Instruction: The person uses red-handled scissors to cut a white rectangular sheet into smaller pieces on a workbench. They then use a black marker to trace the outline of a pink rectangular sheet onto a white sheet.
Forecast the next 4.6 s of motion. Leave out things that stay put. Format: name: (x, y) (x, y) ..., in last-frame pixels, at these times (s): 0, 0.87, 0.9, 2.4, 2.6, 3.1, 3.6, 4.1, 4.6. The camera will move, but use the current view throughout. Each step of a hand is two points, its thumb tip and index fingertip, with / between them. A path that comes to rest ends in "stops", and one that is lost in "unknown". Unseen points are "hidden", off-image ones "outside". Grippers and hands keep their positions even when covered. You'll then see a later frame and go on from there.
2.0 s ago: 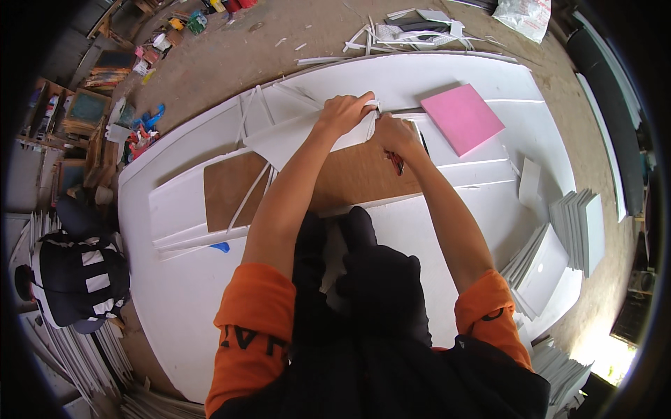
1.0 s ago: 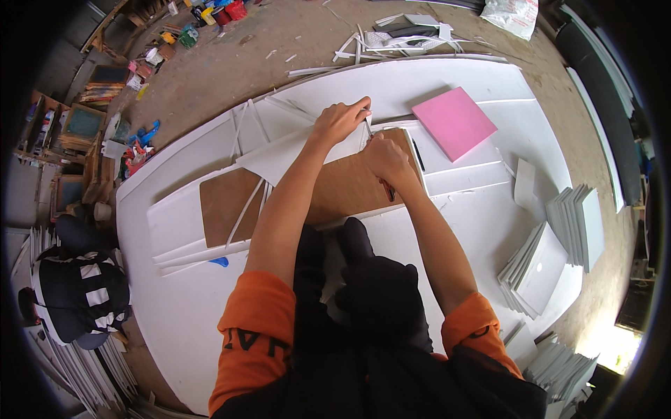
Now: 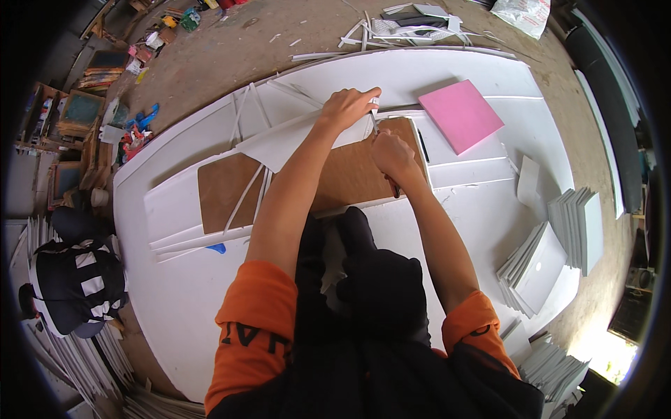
red-handled utility knife: (392, 180) (390, 182) (391, 184) (384, 181) (377, 181) (389, 158) (374, 72) (364, 97) (353, 74)
white square foam sheet: (285, 144) (287, 143) (288, 144) (300, 143) (298, 144) (320, 81) (294, 117) (261, 153) (302, 120)
left hand: (377, 108)/(374, 95) (377, 117)/(371, 99) (376, 116)/(370, 99) (383, 121)/(373, 113) (380, 120)/(371, 111) (355, 29)/(336, 13) (280, 60)/(261, 39) (227, 96)/(219, 90) (275, 95)/(258, 70)
right hand: (376, 146)/(384, 143) (376, 146)/(382, 149) (376, 147)/(382, 150) (373, 147)/(377, 151) (366, 154)/(371, 155) (383, 140)/(390, 145) (347, 57)/(364, 59) (341, 79)/(345, 85) (321, 75)/(331, 71)

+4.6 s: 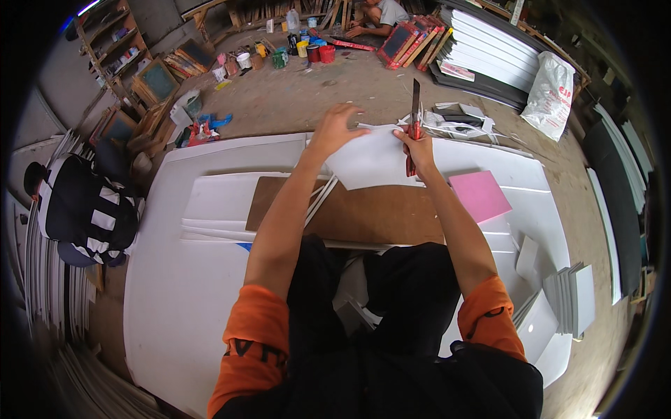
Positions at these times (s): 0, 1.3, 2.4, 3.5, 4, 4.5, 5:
red-handled utility knife: (413, 136) (403, 147) (418, 167) (414, 181) (413, 183) (405, 167) (400, 166)
white square foam sheet: (372, 157) (347, 145) (349, 173) stops
left hand: (367, 131)/(362, 111) (344, 100)/(324, 80) (390, 160)/(396, 147) (377, 157)/(381, 142) (380, 150)/(380, 138) (381, 150)/(382, 138) (384, 155)/(386, 144)
right hand: (394, 131)/(400, 131) (387, 152)/(390, 141) (409, 155)/(410, 158) (408, 153)/(410, 167) (406, 156)/(409, 168) (404, 159)/(408, 171) (399, 163)/(401, 166)

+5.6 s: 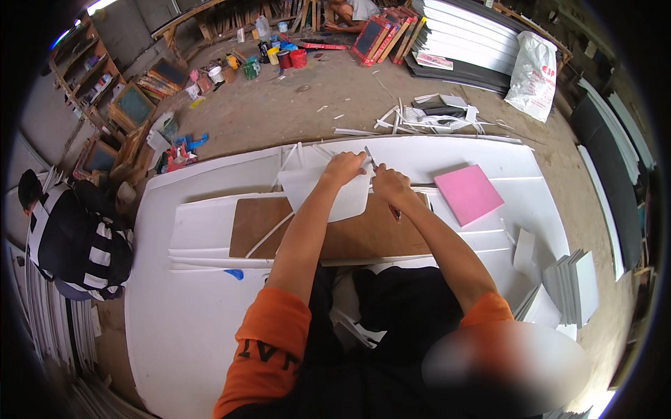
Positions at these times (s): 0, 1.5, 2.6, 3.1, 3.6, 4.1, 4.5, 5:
red-handled utility knife: (384, 189) (388, 203) (386, 215) (389, 224) (385, 227) (388, 232) (379, 225) (379, 227)
left hand: (364, 174)/(360, 159) (377, 164)/(369, 156) (373, 171)/(367, 158) (372, 174)/(364, 163) (373, 180)/(370, 164) stops
right hand: (378, 178)/(383, 176) (376, 182)/(384, 182) (375, 189)/(380, 190) (375, 201)/(379, 200) (375, 200)/(378, 203) (372, 202)/(377, 203) (370, 207)/(373, 208) (369, 211)/(374, 212)

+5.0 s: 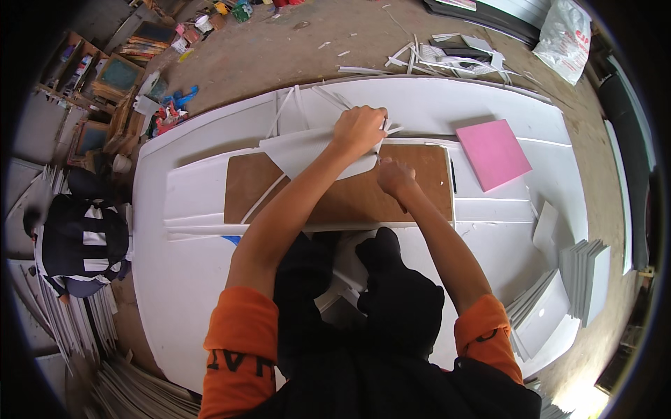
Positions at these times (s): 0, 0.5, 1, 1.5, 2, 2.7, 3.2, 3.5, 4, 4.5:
red-handled utility knife: (393, 189) (380, 173) (379, 179) (389, 191) (403, 101) (415, 84) (436, 104) (482, 140) (423, 128) (370, 153)
white square foam sheet: (315, 153) (312, 154) (318, 156) (314, 156) (319, 106) (336, 119) (304, 136) (263, 141) (258, 116) (284, 141)
thin white foam strip: hidden hidden hidden hidden hidden hidden (340, 64) (409, 109) (387, 163) (387, 163)
left hand: (385, 135)/(381, 121) (383, 134)/(378, 120) (389, 137)/(381, 127) (364, 127)/(360, 106) (269, 99)/(255, 84) (295, 136)/(294, 119) (350, 122)/(352, 98) (308, 135)/(314, 118) (278, 129)/(288, 121) (286, 172)/(286, 167)
right hand: (382, 169)/(388, 169) (380, 176)/(383, 177) (376, 186)/(381, 184) (383, 175)/(387, 177) (390, 68)/(396, 72) (384, 65)/(404, 68) (419, 73)/(432, 84) (470, 117)/(472, 121) (406, 116)/(418, 118) (374, 167)/(384, 152)

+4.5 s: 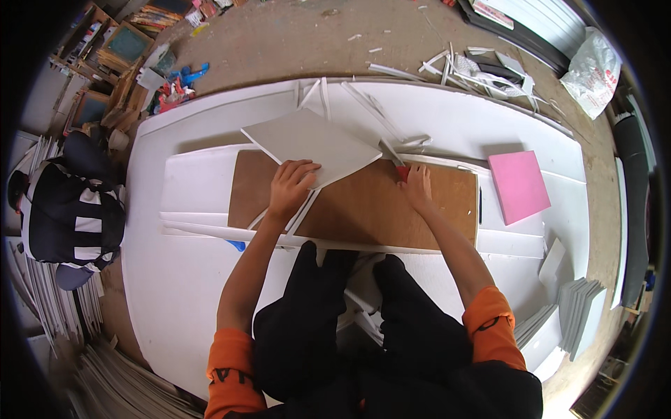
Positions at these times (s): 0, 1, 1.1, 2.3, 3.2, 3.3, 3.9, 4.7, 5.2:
red-handled utility knife: (402, 170) (411, 184) stops
white square foam sheet: (311, 145) (528, 154) (570, 208) (534, 341) (544, 337) stops
long white foam sheet: (440, 128) (440, 128) (440, 128) (440, 128) (440, 128) (440, 128) (432, 128) (424, 108) (428, 136)
left hand: (310, 182)/(312, 177) (429, 134)/(412, 100) (523, 161)/(485, 122) (515, 346)/(531, 327) (377, 140)/(374, 117) (363, 144)/(360, 124) (367, 152)/(368, 135) (366, 125)/(372, 110) (351, 167)/(363, 155)
right hand: (401, 183)/(413, 169) (563, 199)/(560, 186) (580, 233)/(579, 218) (522, 365)/(530, 365) (474, 159)/(471, 155) (464, 159)/(461, 156) (433, 145)/(446, 152) (449, 123)/(452, 119) (411, 178)/(420, 166)

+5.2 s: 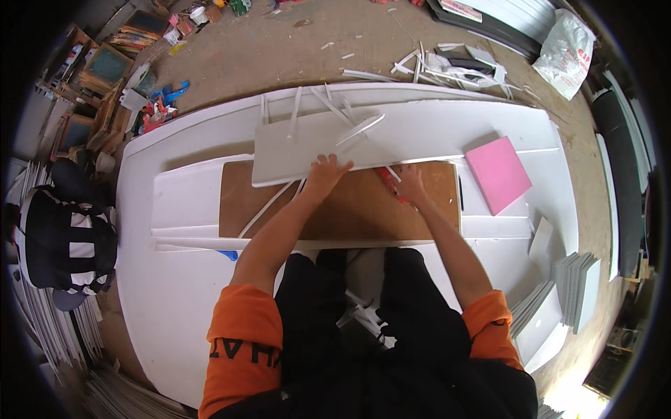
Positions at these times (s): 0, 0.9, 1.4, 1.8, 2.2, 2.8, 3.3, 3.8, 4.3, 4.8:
red-handled utility knife: (390, 183) (465, 205) (484, 239) (506, 259) (508, 253) stops
long white foam sheet: (404, 134) (425, 136) (425, 136) (425, 136) (425, 135) (390, 135) (384, 121) (417, 154) stops
thin white foam strip: (396, 176) (468, 227) (509, 220) (523, 246) stops
left hand: (331, 171)/(342, 159) (443, 216)/(437, 208) (482, 241)/(482, 231) (493, 259)/(499, 250) (413, 174)/(416, 165) (299, 194)/(287, 181) (278, 163)/(268, 154) (311, 208)/(307, 204) (301, 167)/(298, 166) (295, 184)/(289, 174)
right hand: (391, 177)/(399, 164) (463, 212)/(470, 205) (485, 244)/(485, 242) (497, 267)/(509, 265) (478, 197)/(476, 190) (377, 174)/(372, 157) (400, 138)/(389, 128) (427, 186)/(420, 176) (424, 186)/(417, 174) (420, 195)/(410, 180)

